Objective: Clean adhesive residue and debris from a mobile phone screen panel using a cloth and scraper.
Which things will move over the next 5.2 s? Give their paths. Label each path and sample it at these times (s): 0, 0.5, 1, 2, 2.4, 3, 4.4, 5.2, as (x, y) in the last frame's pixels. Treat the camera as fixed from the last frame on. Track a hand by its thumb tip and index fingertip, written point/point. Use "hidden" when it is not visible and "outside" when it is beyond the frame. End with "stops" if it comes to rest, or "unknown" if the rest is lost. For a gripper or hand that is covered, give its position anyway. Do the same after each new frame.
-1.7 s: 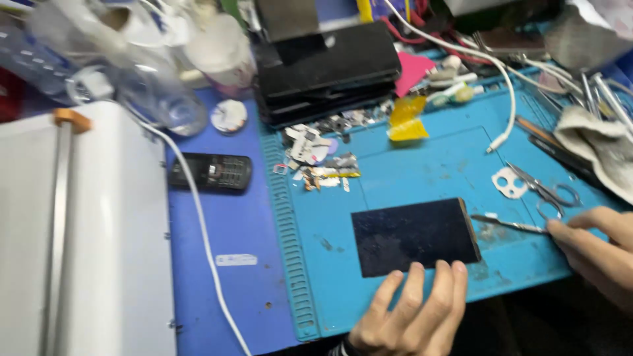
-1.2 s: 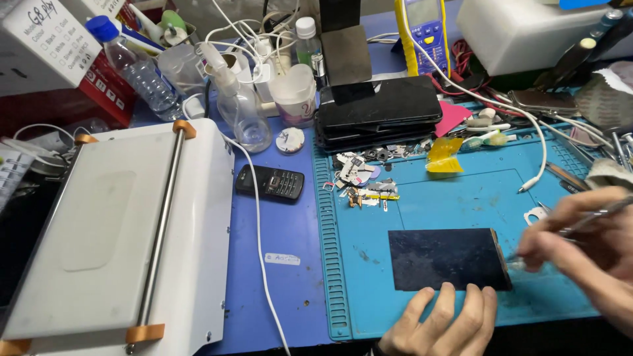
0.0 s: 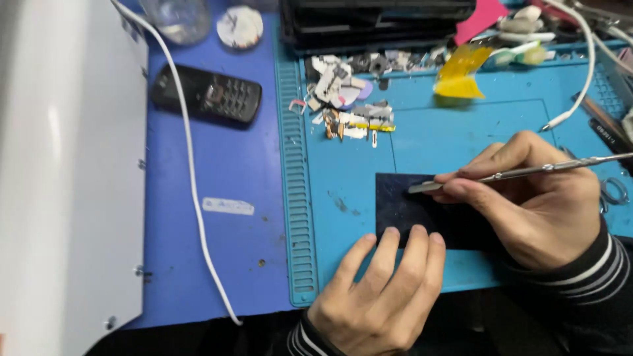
metal scraper with flat blade: (539, 170) (389, 204) (378, 212) (396, 208) (408, 206) (408, 207) (382, 206) (382, 206)
left hand: (434, 267)/(436, 235) (412, 262)/(417, 243) (412, 255)/(414, 242) (407, 247)/(409, 238) (407, 245)/(408, 236) (406, 243)/(407, 237) (408, 248)/(408, 238) (407, 250)/(408, 238)
right hand: (455, 190)/(477, 183) (455, 205)/(472, 190) (457, 209)/(464, 196) (467, 203)/(465, 189) (472, 204)/(470, 189) (467, 200)/(453, 193) (442, 196)/(438, 200) (438, 199)/(433, 204)

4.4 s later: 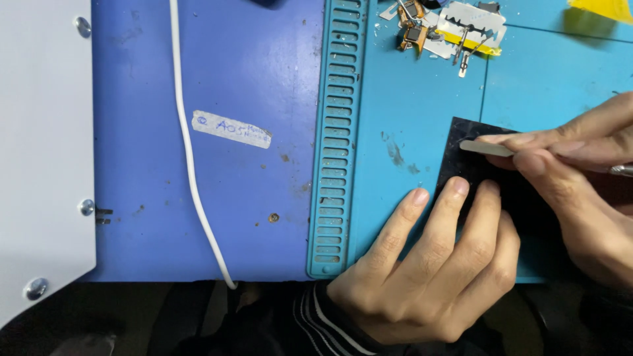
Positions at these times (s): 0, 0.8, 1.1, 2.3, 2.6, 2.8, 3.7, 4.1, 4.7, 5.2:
metal scraper with flat blade: (623, 170) (622, 172) (619, 168) (626, 167) (625, 164) (626, 163) outside outside outside outside
right hand: (530, 150)/(522, 154) (524, 153)/(509, 158) (524, 159)/(502, 153) (530, 149)/(512, 153) (523, 151)/(501, 153) (524, 154)/(500, 152) (541, 152)/(526, 157) (536, 149)/(530, 160) (533, 153)/(515, 165) (533, 153)/(516, 159)

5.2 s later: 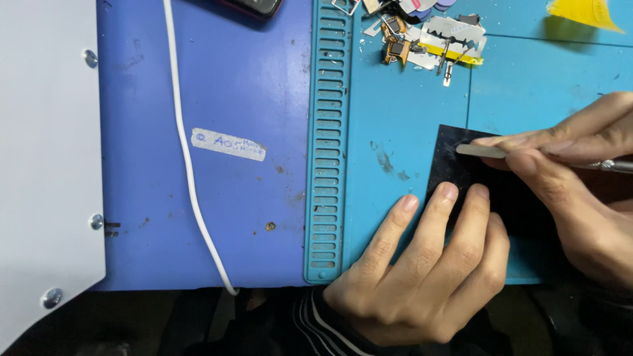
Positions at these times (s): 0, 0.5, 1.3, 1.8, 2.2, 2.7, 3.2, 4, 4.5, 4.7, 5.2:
metal scraper with flat blade: (618, 166) (611, 165) (621, 158) (616, 162) (622, 161) (599, 169) (595, 179) (590, 170) stops
right hand: (516, 154)/(501, 160) (514, 152)/(496, 159) (515, 150)/(498, 155) (511, 147)/(500, 155) (520, 152)/(499, 159) (504, 157)/(497, 173) (501, 163)/(490, 171) (497, 163)/(487, 170) (500, 162)/(488, 172) (492, 157)/(482, 169) (495, 161)/(486, 165)

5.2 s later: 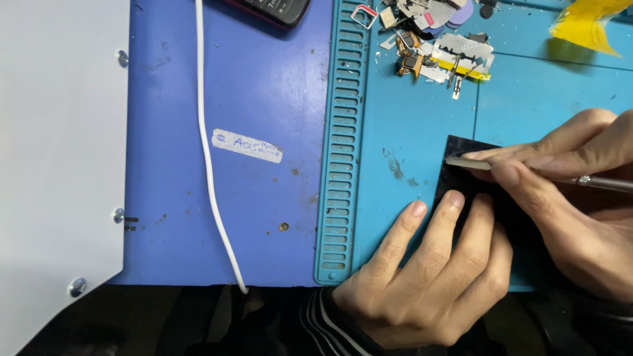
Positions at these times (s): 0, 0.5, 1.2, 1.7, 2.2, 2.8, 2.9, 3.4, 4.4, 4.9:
metal scraper with flat blade: (598, 183) (596, 179) (597, 181) outside (632, 184) (619, 184) (628, 185) (628, 185) (623, 187) (615, 184)
left hand: (489, 238)/(496, 219) (488, 239)/(495, 219) (493, 241)/(500, 222) (509, 242)/(520, 223) (513, 242)/(522, 223) (512, 242)/(519, 221) (511, 241)/(520, 221) (508, 239)/(520, 222) (510, 240)/(520, 221) (507, 242)/(514, 222)
right hand: (504, 172)/(495, 176) (502, 160)/(502, 178) (503, 168)/(502, 178) (559, 177)/(572, 170) (535, 179)/(591, 166) (529, 177)/(583, 167) (532, 173)/(582, 168) (532, 172)/(580, 164) (529, 172)/(566, 166) (521, 177)/(576, 167)

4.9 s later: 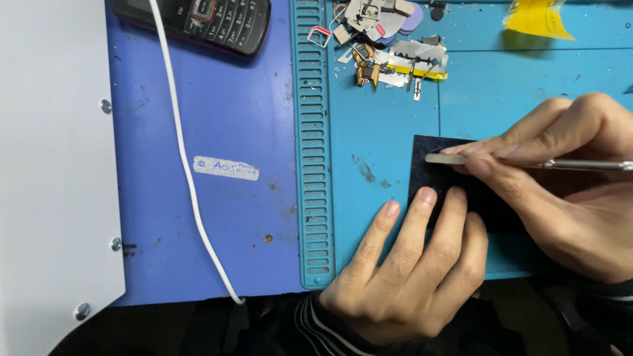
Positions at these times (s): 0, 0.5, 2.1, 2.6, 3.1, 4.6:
metal scraper with flat blade: (569, 164) outside hidden outside stops
left hand: (467, 231)/(471, 212) (467, 233)/(478, 218) (458, 252)/(481, 241) (560, 355)/(551, 256) outside outside
right hand: (479, 167)/(524, 152) (542, 149)/(572, 140) unknown

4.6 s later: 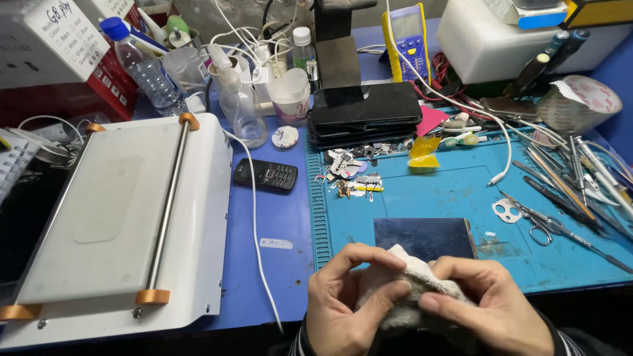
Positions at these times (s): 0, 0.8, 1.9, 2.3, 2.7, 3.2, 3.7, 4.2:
off-white cleaning cloth: (405, 290) (438, 284) (341, 246) (318, 241) (328, 246) (320, 241) stops
left hand: (407, 291)/(398, 270) (439, 309)/(436, 294) (435, 302)/(436, 289) stops
right hand: (429, 308)/(431, 305) (469, 289)/(436, 274) (453, 280)/(441, 273) (430, 260)/(425, 252) (428, 271)/(417, 264) (427, 257)/(407, 254) (425, 262)/(412, 261) (421, 261)/(410, 264)

